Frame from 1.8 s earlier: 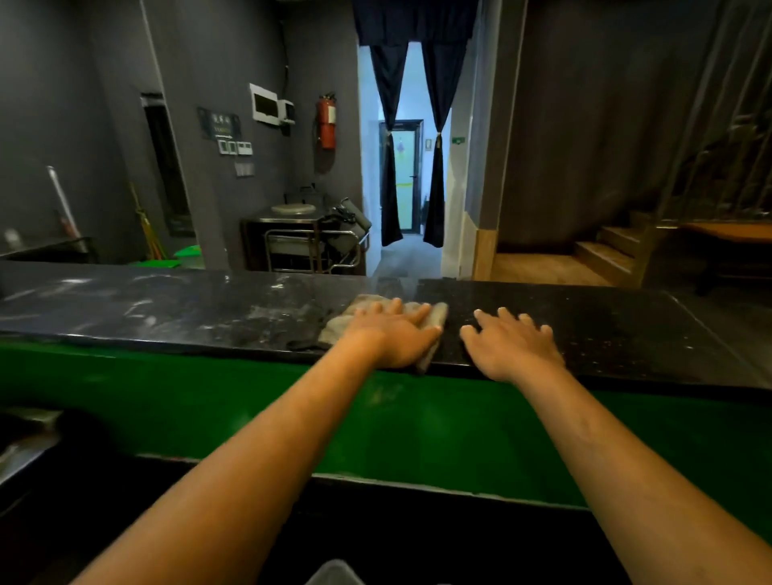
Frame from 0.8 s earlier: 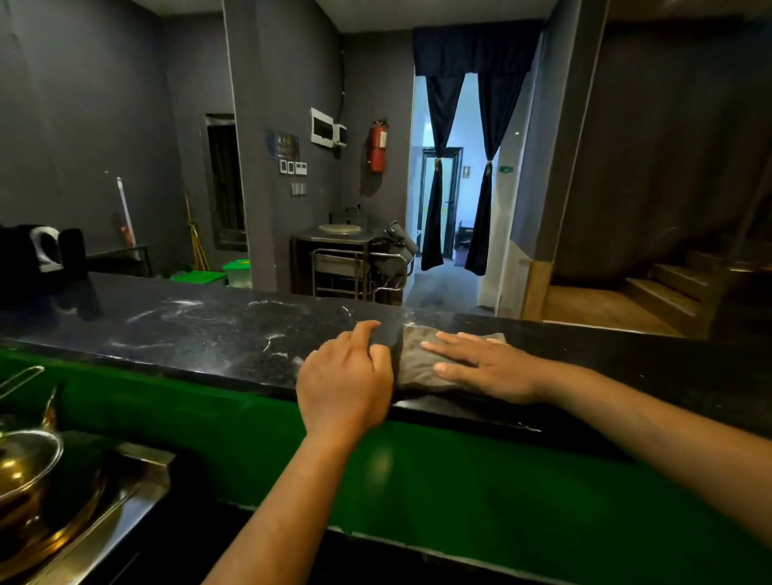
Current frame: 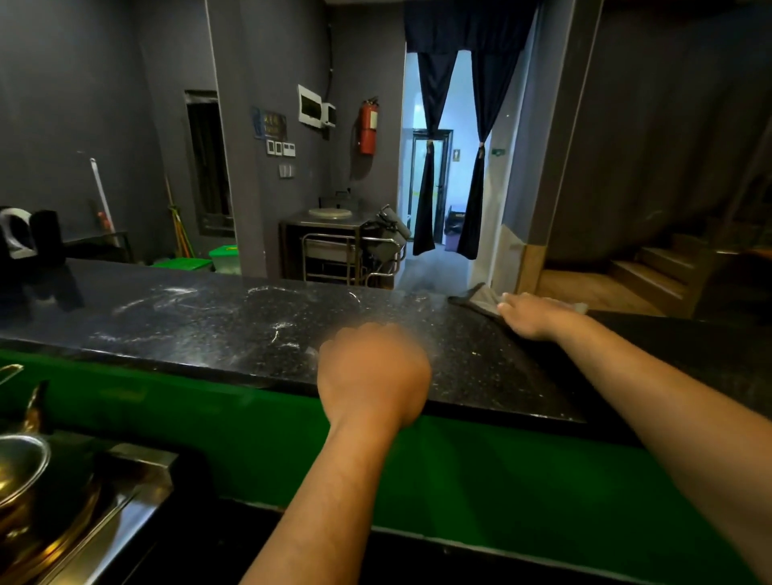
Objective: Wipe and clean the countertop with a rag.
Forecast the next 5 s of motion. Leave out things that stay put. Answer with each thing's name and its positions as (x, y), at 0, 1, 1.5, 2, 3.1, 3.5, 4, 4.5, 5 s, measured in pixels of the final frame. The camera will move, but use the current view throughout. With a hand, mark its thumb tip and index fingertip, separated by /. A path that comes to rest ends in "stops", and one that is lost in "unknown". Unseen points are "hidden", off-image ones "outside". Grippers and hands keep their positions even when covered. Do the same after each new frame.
gray cleaning rag: (513, 306) (441, 361) (423, 312) (453, 334) (450, 365) (440, 364) (349, 358) (354, 302) (367, 296)
left hand: (404, 344)/(402, 345) (370, 334)/(379, 338) (377, 333)/(381, 337) (385, 335)/(389, 333) (374, 320)/(395, 309) (480, 354)/(464, 326) (390, 343)/(377, 316) (389, 307)/(380, 285) (396, 290)/(385, 281)
right hand: (497, 302)/(499, 301) (448, 361)/(411, 340) (415, 312)/(398, 313) (447, 336)/(433, 332) (441, 339)/(430, 320) (530, 347)/(521, 329) (431, 332)/(449, 316) (421, 328)/(438, 311) (423, 327)/(436, 311)

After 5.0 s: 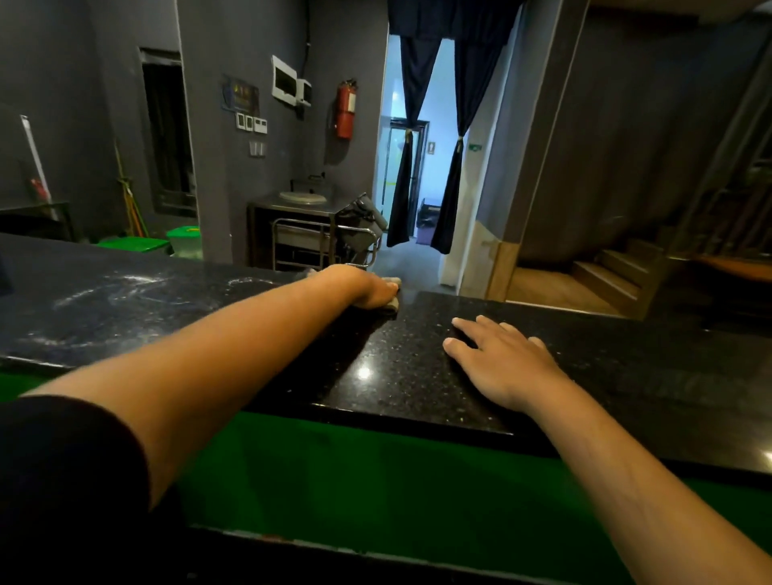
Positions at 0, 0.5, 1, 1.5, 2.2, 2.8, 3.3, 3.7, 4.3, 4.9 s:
gray cleaning rag: (368, 293) (365, 291) (312, 327) (250, 310) (318, 284) (309, 325) (104, 343) (35, 304) (49, 306) (30, 290)
left hand: (401, 288)/(385, 277) (399, 301)/(394, 277) (364, 324)/(358, 298) (303, 306)/(299, 283) (338, 281)/(332, 269) (352, 327)/(352, 298) (195, 347)/(144, 296) (126, 309)/(59, 271) (105, 297)/(90, 272) (88, 274)/(78, 261)
right hand: (445, 334)/(452, 314) (449, 334)/(454, 316) (446, 332)/(454, 319) (371, 334)/(381, 316) (369, 334)/(379, 310) (383, 334)/(383, 313) (322, 333)/(349, 315) (301, 332)/(337, 305) stops

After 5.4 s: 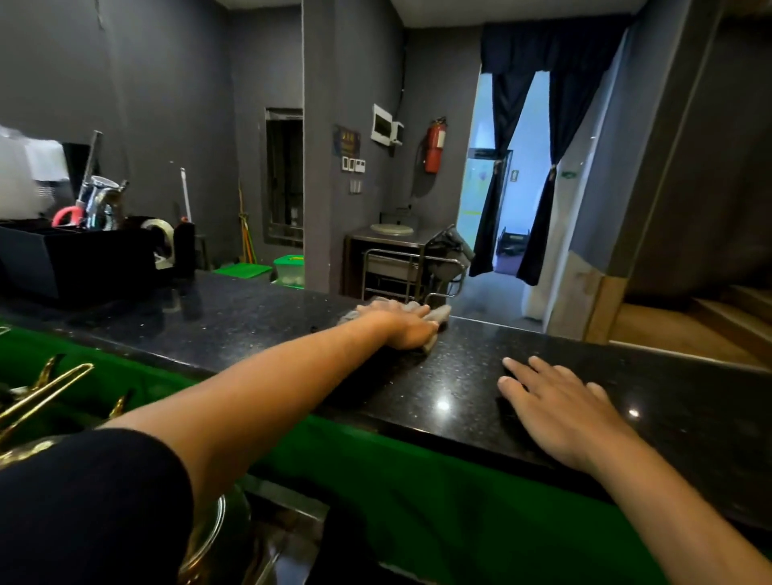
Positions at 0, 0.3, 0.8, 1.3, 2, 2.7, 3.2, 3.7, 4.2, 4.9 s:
gray cleaning rag: (401, 321) (441, 391) (445, 410) (457, 365) (500, 431) (266, 332) (165, 312) (209, 290) (223, 306) (239, 288)
left hand: (437, 324)/(426, 305) (475, 395)/(487, 361) (489, 411)/(495, 371) (508, 376)/(507, 345) (561, 433)/(564, 391) (315, 346)/(305, 311) (212, 305)/(197, 294) (219, 290)/(210, 283) (240, 299)/(239, 285) (250, 283)/(250, 272)
right hand: (503, 373)/(504, 351) (533, 359)/(526, 341) (536, 369)/(520, 367) (565, 371)/(543, 341) (598, 388)/(582, 368) (429, 369)/(453, 346) (401, 351)/(426, 327) (354, 339)/(391, 322) (260, 306)/(280, 298) (258, 309)/(272, 295)

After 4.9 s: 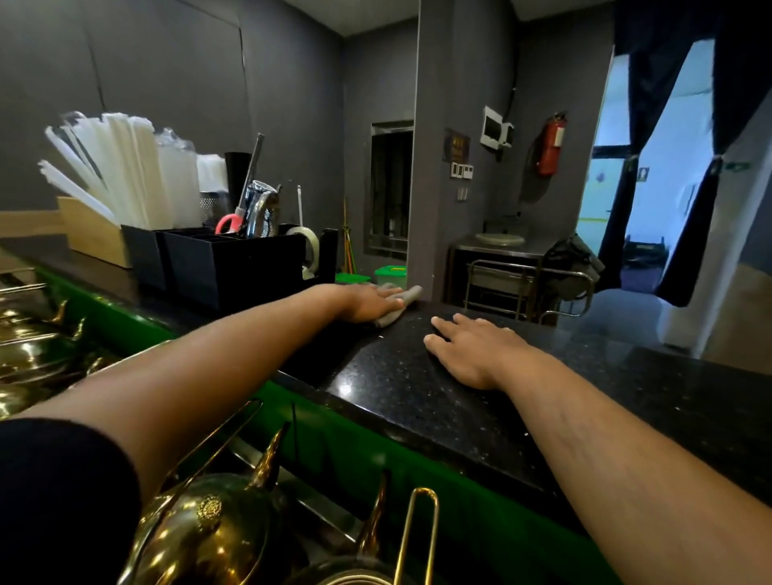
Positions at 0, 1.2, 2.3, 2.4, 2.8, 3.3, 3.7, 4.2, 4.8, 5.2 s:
gray cleaning rag: (386, 303) (398, 318) (624, 470) (602, 469) (546, 346) outside outside outside outside outside
left hand: (401, 298)/(395, 285) (431, 311)/(406, 300) (710, 492)/(687, 419) (691, 484)/(660, 414) (620, 357)/(573, 327) outside outside outside unknown
right hand: (426, 333)/(433, 315) (595, 391)/(609, 365) outside outside outside outside outside outside unknown

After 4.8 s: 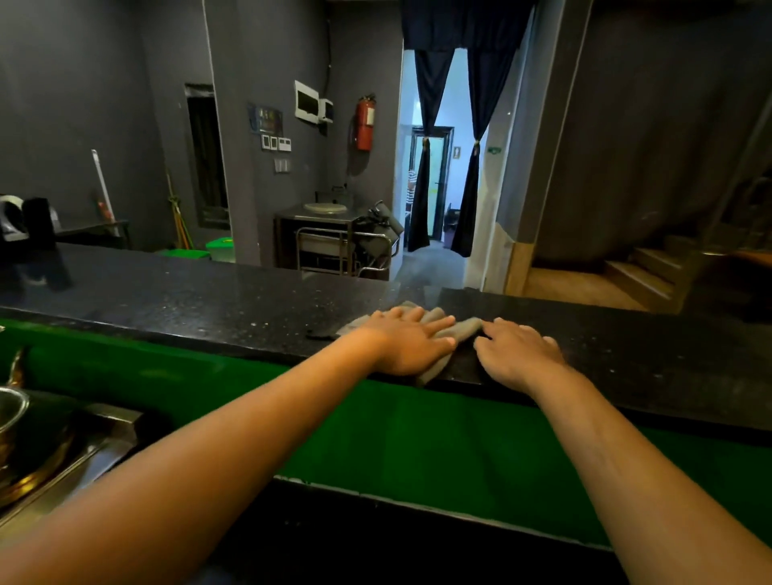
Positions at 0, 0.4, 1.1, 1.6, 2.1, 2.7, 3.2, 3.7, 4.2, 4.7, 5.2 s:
gray cleaning rag: (413, 337) (396, 290) (433, 352) (547, 324) (620, 350) (607, 318) (642, 329) (721, 370) (762, 391) (723, 334) outside
left hand: (451, 338)/(450, 313) (419, 286)/(418, 271) (362, 300)/(365, 273) (376, 319)/(361, 298) (400, 337)/(386, 309) (563, 340)/(538, 316) (567, 343)/(538, 316) (582, 347)/(545, 319) (671, 375)/(626, 339) (672, 373)/(632, 337) outside/(751, 363)
right hand: (481, 333)/(478, 315) (503, 335)/(506, 315) (481, 293)/(492, 272) (480, 310)/(501, 314) (559, 334)/(562, 324) (558, 317)/(555, 320) (596, 332)/(582, 330) (669, 369)/(649, 351) (715, 390)/(689, 354) (665, 327)/(656, 325) outside/(760, 337)

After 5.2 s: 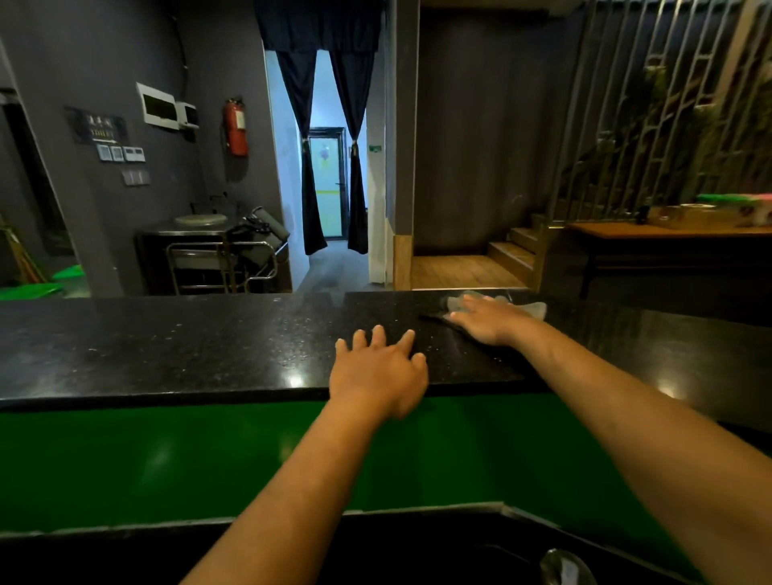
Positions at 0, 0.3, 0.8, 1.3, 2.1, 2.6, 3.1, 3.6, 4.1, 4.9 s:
gray cleaning rag: (495, 312) (470, 310) (466, 341) (464, 348) (614, 345) (588, 302) (771, 371) outside (733, 324) outside
left hand: (421, 351)/(412, 326) (423, 350)/(410, 324) (409, 332)/(397, 297) (406, 337)/(408, 311) (500, 354)/(482, 326) (531, 343)/(515, 318) (556, 351)/(531, 325) (690, 380)/(636, 340) (711, 379)/(649, 340) outside/(739, 364)
right hand: (449, 312)/(458, 300) (438, 321)/(433, 302) (420, 365)/(404, 338) (413, 354)/(399, 332) (555, 346)/(551, 327) (544, 301)/(550, 292) (696, 366)/(687, 344) (725, 350)/(725, 332) (674, 314)/(672, 318) outside

